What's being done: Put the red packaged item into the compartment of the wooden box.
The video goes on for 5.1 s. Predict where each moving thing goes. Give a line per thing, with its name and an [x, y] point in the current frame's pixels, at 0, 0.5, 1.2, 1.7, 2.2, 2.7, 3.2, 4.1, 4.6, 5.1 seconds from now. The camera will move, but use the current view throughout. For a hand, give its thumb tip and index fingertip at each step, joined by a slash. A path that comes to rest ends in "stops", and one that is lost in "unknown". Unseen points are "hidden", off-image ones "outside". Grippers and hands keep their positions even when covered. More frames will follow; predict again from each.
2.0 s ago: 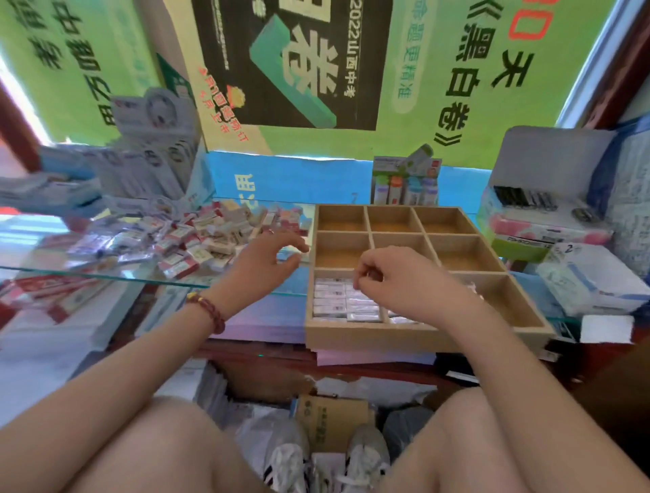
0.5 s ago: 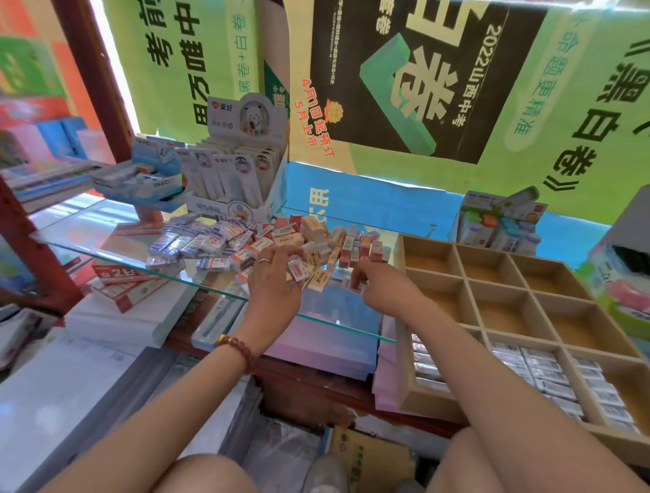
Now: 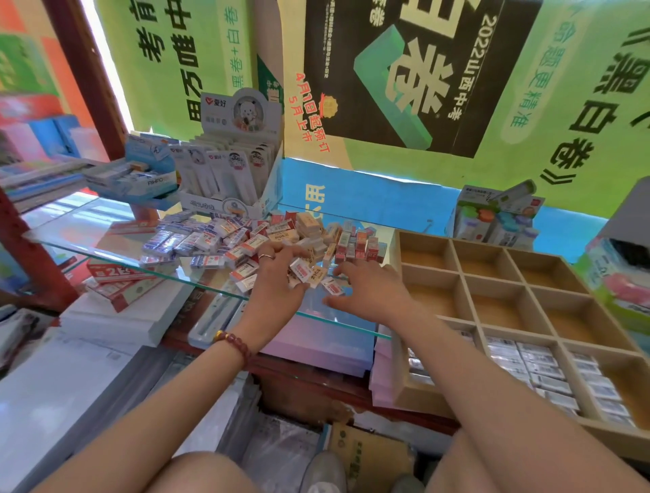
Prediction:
white wrapped eraser: [302, 269] [314, 274] [528, 287] [635, 331] [624, 367] [612, 372] hidden hidden hidden hidden
left hand: [305, 285]/[309, 254] [331, 286]/[332, 264] [538, 304]/[556, 267] [647, 349]/outside [594, 352]/[610, 347] [585, 359]/[601, 364] [511, 319]/[523, 319] [279, 287]/[266, 254] [284, 282]/[259, 251] [331, 273]/[329, 243]
right hand: [322, 297]/[332, 269] [360, 252]/[362, 261] [536, 286]/[524, 290] [647, 337]/[637, 325] [619, 376]/[631, 354] [630, 384]/[636, 348] [546, 340]/[548, 336] [336, 286]/[338, 248] [365, 267]/[369, 245] [355, 248]/[362, 246]

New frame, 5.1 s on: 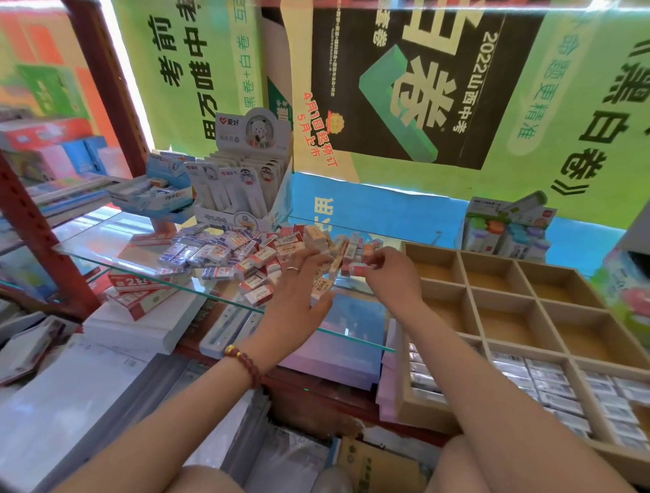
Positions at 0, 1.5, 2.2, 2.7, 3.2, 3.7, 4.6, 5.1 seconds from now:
red and white packaged erasers: [357, 269] [367, 261] outside outside outside outside outside outside
left hand: [334, 285]/[333, 256] [360, 260]/[375, 252] [646, 351]/[641, 325] outside [639, 411]/[649, 412] [620, 408]/outside [611, 399]/outside [608, 399]/outside
right hand: [360, 260]/[367, 258] [381, 251]/[377, 241] [640, 375]/[629, 330] outside outside outside outside outside

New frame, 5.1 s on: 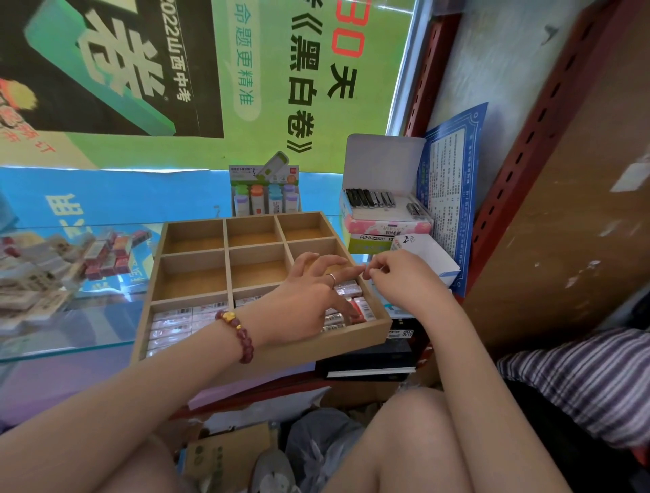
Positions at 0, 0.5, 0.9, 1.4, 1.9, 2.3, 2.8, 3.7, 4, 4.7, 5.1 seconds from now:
pair of red packaged erasers: hidden hidden hidden hidden hidden hidden hidden [107, 268] [136, 264] [171, 268] [154, 272]
left hand: [318, 303]/[367, 309] [330, 307]/[379, 306] [289, 284]/[345, 281] [217, 258]/[232, 264] [32, 318]/[60, 310] outside/[18, 292] outside/[20, 298] [76, 281]/[91, 268] [123, 262]/[134, 255] [164, 254]/[180, 246] [170, 267]/[171, 243]
right hand: [376, 268]/[362, 276] [373, 269]/[364, 276] [374, 268]/[356, 277] [301, 253]/[286, 264] [106, 264]/[87, 280] [95, 271]/[107, 226] [118, 284]/[124, 255] [101, 286]/[112, 271] [137, 279]/[130, 237] [181, 281]/[168, 243] [156, 296]/[132, 242]

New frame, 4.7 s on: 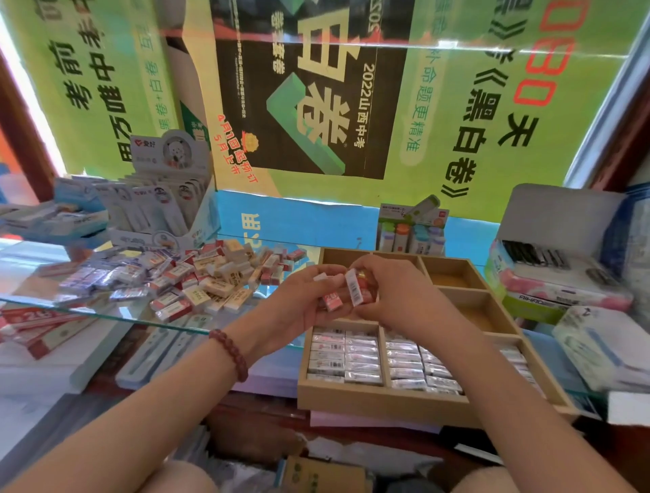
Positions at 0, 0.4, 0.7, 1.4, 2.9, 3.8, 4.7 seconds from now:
pair of red packaged erasers: [344, 292] [332, 293] [317, 298] [312, 290] [327, 297] [324, 293] [331, 299]
left hand: [345, 279]/[351, 273] [347, 291]/[346, 269] [336, 298]/[340, 274] [317, 276]/[324, 279] [260, 280]/[278, 275] [304, 268]/[304, 241] [311, 263]/[315, 261]
right hand: [352, 305]/[345, 269] [333, 315]/[321, 263] [312, 320]/[298, 270] [308, 304]/[294, 268] [321, 299]/[334, 286] [319, 276]/[329, 281] [323, 287]/[328, 291]

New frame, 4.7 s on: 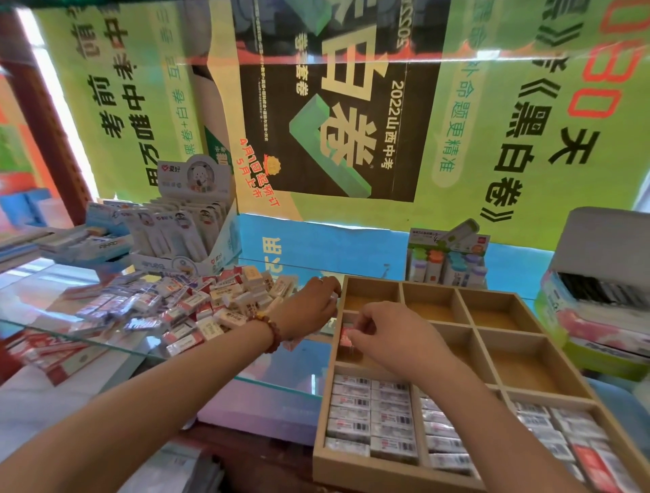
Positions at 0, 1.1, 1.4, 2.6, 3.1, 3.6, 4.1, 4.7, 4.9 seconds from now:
pair of red packaged erasers: [332, 295] [366, 307] [374, 326] [366, 332] [378, 346] [379, 343] [371, 348] stops
red packaged eraser: hidden hidden hidden hidden hidden hidden [310, 328] [311, 304] [315, 296]
red packaged eraser: hidden hidden hidden hidden hidden hidden [302, 329] [301, 298] [303, 291]
left hand: [333, 294]/[338, 292] [347, 320]/[346, 284] [344, 309]/[346, 291] [366, 309]/[356, 288] [355, 341]/[366, 338] [353, 345]/[360, 349] [306, 330]/[310, 308] [312, 302]/[299, 282] [314, 296]/[301, 274]
right hand: [346, 327]/[352, 332] [366, 287]/[351, 309] [385, 306]/[367, 321] [354, 346]/[353, 301] [368, 351]/[372, 322] [369, 350]/[383, 319] [355, 318]/[360, 312] [287, 350]/[311, 291] [298, 315]/[316, 272]

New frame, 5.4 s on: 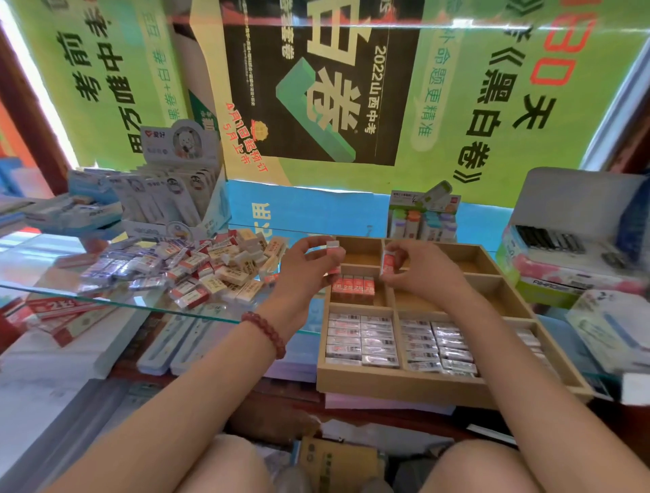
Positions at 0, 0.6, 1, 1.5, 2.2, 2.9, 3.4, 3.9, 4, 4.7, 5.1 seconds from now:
red packaged eraser: [388, 263] [379, 287] hidden hidden hidden hidden [377, 293] stops
red packaged eraser: [333, 257] [317, 259] [327, 266] [342, 268] hidden hidden [337, 276] [337, 276] [337, 276] [337, 276] hidden
red packaged eraser: hidden hidden hidden hidden [304, 258] [321, 251] [350, 249] [349, 278] [349, 276] hidden hidden
red packaged eraser: hidden hidden hidden hidden [305, 277] [305, 277] [305, 277] [305, 277] [305, 277] [308, 274] [219, 232]
left hand: [343, 249]/[335, 241] [326, 251]/[317, 243] [326, 264]/[327, 251] [298, 255]/[302, 249] [278, 285]/[285, 266] [333, 253]/[322, 233] [291, 216]/[312, 236] [279, 231]/[300, 248] [276, 236]/[295, 251] [307, 267]/[306, 267] [221, 221]/[229, 219]
right hand: [380, 274]/[381, 247] [376, 286]/[373, 268] [329, 290]/[321, 248] [333, 273]/[338, 255] [340, 269]/[327, 240] [315, 276]/[314, 235] [341, 266]/[342, 230] [347, 287]/[346, 254] [350, 289]/[344, 251] [346, 266]/[337, 247] [303, 253]/[305, 239]

